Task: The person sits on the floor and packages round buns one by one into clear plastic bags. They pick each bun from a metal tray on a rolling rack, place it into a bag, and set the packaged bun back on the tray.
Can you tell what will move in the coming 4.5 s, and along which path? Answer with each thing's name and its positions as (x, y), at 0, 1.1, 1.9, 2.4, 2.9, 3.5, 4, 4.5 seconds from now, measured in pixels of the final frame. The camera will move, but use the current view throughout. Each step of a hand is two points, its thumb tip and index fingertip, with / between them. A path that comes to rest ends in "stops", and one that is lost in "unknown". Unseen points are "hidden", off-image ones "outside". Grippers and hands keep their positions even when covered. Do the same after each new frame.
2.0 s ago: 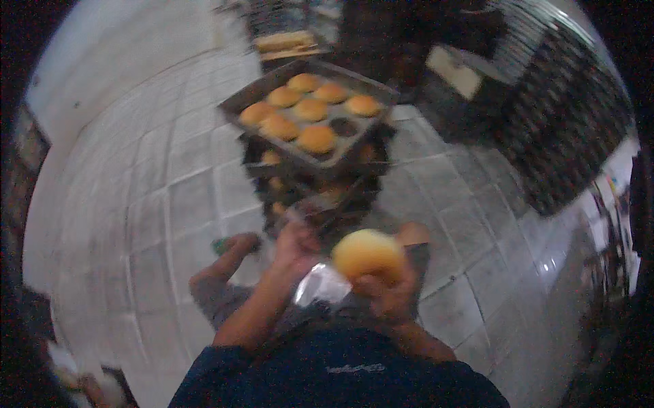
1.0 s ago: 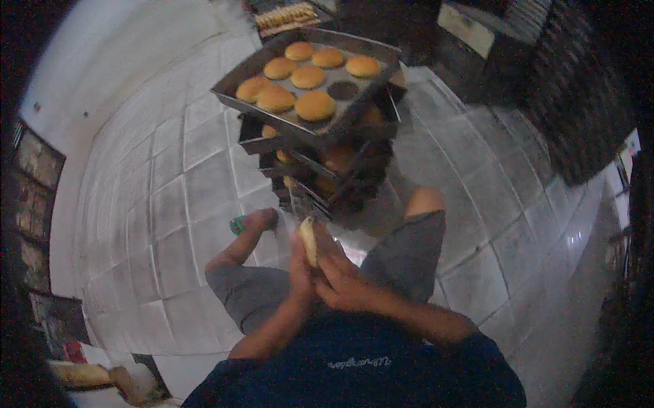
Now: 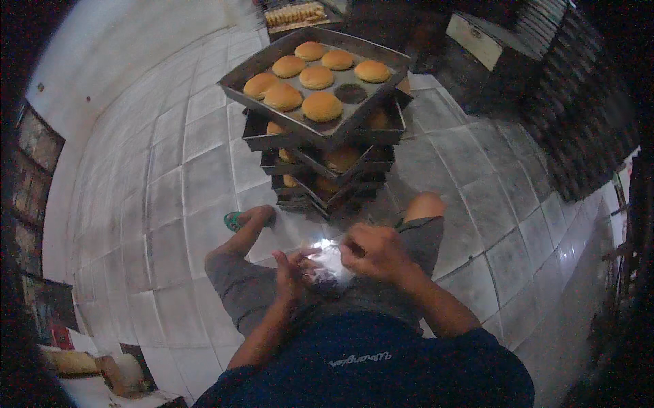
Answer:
round golden bun: hidden (359, 220) (371, 221) (409, 259) (394, 278) (398, 237) (395, 262) (350, 270)
clear plastic bag with logo: (327, 261) (358, 225) (370, 225) (405, 263) (397, 271) (399, 227) (395, 265) (350, 272)
left hand: (314, 257)/(325, 255) (310, 201)/(366, 201) (341, 199)/(373, 201) (374, 246)/(374, 238) (380, 250)/(378, 243) (366, 207)/(365, 214) (369, 274)/(364, 269) (332, 268)/(328, 257)
right hand: (342, 252)/(348, 242) (334, 279)/(339, 263) (338, 293)/(342, 280) (398, 275)/(405, 261) (415, 255)/(407, 253) (429, 220)/(428, 223) (409, 276)/(410, 273) (344, 285)/(356, 254)

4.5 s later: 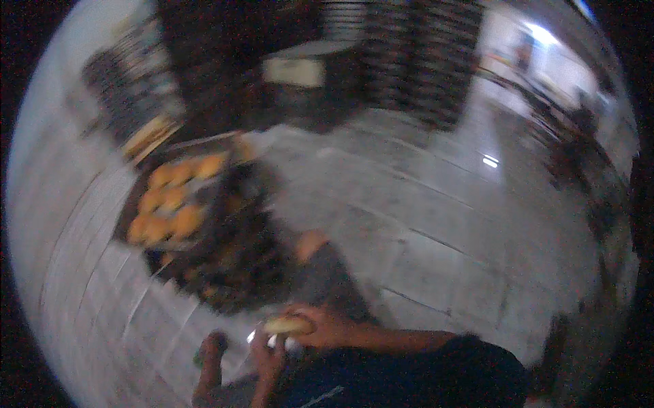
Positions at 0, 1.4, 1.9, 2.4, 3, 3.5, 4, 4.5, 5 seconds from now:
round golden bun: (288, 325) (202, 192) stops
round golden bun: (186, 221) (186, 221) (186, 221) (205, 215) (243, 317) (248, 310) (251, 347) (244, 327) (255, 316)
clear plastic bag with logo: (288, 327) (201, 189) stops
clear plastic bag with logo: hidden (264, 336) (230, 330) (238, 338) (216, 333) (214, 314) (232, 331) (241, 331) (256, 321)
left hand: (280, 333)/(273, 327) (283, 352)/(276, 347) (222, 327)/(225, 327) (237, 340)/(244, 346) (216, 346)/(225, 345) (252, 325)/(235, 313) (228, 353)/(246, 335) (264, 351)/(276, 356) (233, 324)/(264, 304)
right hand: (288, 339)/(282, 311) (286, 340)/(283, 328) (246, 326)/(258, 323) (195, 219)/(199, 204) (244, 328)/(240, 300) (250, 307)/(242, 301) (254, 342)/(241, 330) (263, 331)/(263, 325) (270, 345)/(249, 311)

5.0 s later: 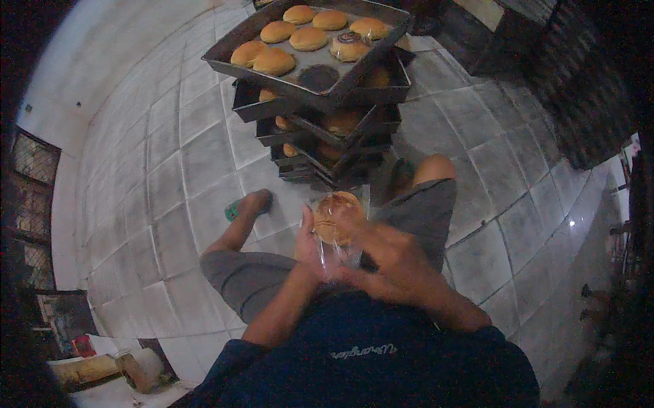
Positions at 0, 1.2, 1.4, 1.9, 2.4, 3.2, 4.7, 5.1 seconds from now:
round golden bun: (338, 217) (403, 251) (401, 242) (407, 221) (414, 249) (309, 68) stops
round golden bun: (369, 29) (369, 29) (369, 29) (369, 29) (369, 29) (369, 29) (391, 32) (363, 1)
clear plastic bag with logo: (339, 226) (403, 266) (402, 232) (405, 220) (413, 253) (309, 63) stops
clear plastic bag with logo: hidden hidden hidden hidden hidden hidden (288, 205) (265, 205)
left hand: (299, 207)/(346, 204) (333, 237)/(398, 227) (380, 226)/(378, 222) (370, 185)/(370, 190) (380, 259)/(375, 251) (331, 247)/(326, 233) (290, 216)/(289, 217) (271, 214)/(274, 214)
right hand: (339, 264)/(341, 211) (408, 274)/(416, 237) (418, 229)/(417, 223) (437, 198)/(436, 204) (434, 252)/(434, 248) (280, 163)/(279, 140) (375, 13)/(389, 19) (361, 4)/(364, 3)

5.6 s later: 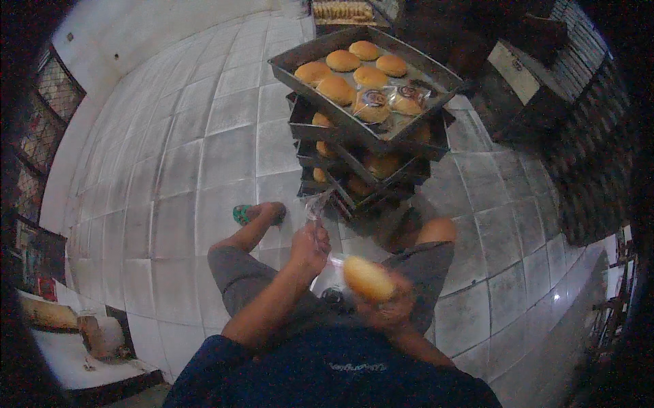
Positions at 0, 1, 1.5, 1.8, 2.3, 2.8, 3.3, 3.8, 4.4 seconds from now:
round golden bun: (368, 278) (342, 279) (360, 264) (365, 259) (378, 258) (414, 291) (412, 285) (389, 295) (437, 80)
clear plastic bag with logo: (318, 207) (344, 258) (360, 277) (362, 273) (377, 267) (417, 281) (415, 282) (392, 297) (434, 79)
left hand: (311, 216)/(319, 224) (318, 274)/(337, 265) (309, 267)/(334, 279) (329, 238)/(378, 243) (349, 237)/(396, 247) (396, 262)/(392, 260) (375, 271)/(374, 272) (375, 300)/(372, 289) (337, 284)/(338, 270)
right hand: (357, 284)/(379, 258) (346, 280)/(351, 261) (367, 266)/(370, 263) (373, 296)/(377, 287) (395, 364)/(396, 343) (436, 274)/(432, 271) (437, 288)/(436, 291) (430, 300)/(436, 292) (419, 77)/(421, 60)

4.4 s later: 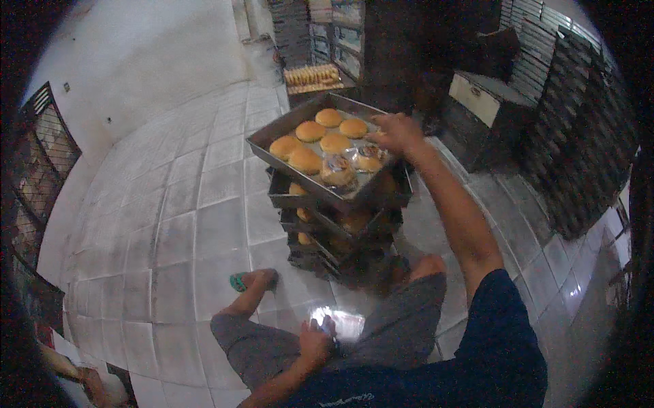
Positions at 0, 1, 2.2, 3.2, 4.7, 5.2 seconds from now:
round golden bun: (305, 160) (305, 160) (315, 158) (306, 308) (328, 311) (347, 306)
clear plastic bag with logo: hidden (332, 323) (288, 296) (282, 293) (327, 320) (351, 319)
left hand: (332, 334)/(331, 321) (331, 346)/(326, 344) (290, 295)/(294, 304) (269, 297)/(291, 295) (329, 331)/(334, 325) (311, 297)/(350, 301)
right hand: (369, 136)/(369, 120) (337, 341)/(343, 331) (301, 156)/(308, 153) (306, 314)/(316, 293) (335, 310)/(336, 302) (349, 327)/(349, 322)

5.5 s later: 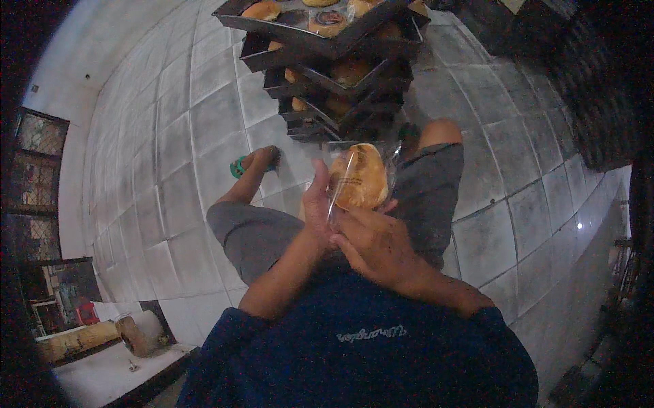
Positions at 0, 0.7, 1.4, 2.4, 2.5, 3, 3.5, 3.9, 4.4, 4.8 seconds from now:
round golden bun: (359, 178) (413, 198) (403, 233) (398, 226) (390, 222) (361, 30) (286, 10) stops
clear plastic bag with logo: (360, 185) (409, 189) (403, 222) (398, 230) (392, 224) (364, 32) (283, 8) stops
clear plastic bag with logo: hidden hidden hidden hidden hidden hidden (347, 197) (338, 198) (280, 162) (300, 150)
left hand: (310, 159)/(367, 156) (372, 189)/(381, 184) (391, 198)/(390, 202) (374, 235)/(368, 237) (379, 228)/(372, 229) (327, 215)/(328, 201) (337, 214)/(334, 201) (345, 234)/(333, 232) (279, 169)/(281, 169) (288, 162)/(291, 164)
right hand: (337, 238)/(343, 230) (422, 216)/(429, 195) (432, 203)/(426, 204) (431, 239)/(433, 238) (438, 228)/(441, 222) (343, 45)/(349, 9) (301, 299)/(271, 231) (351, 213)/(354, 204) (311, 45)/(318, 52) outside

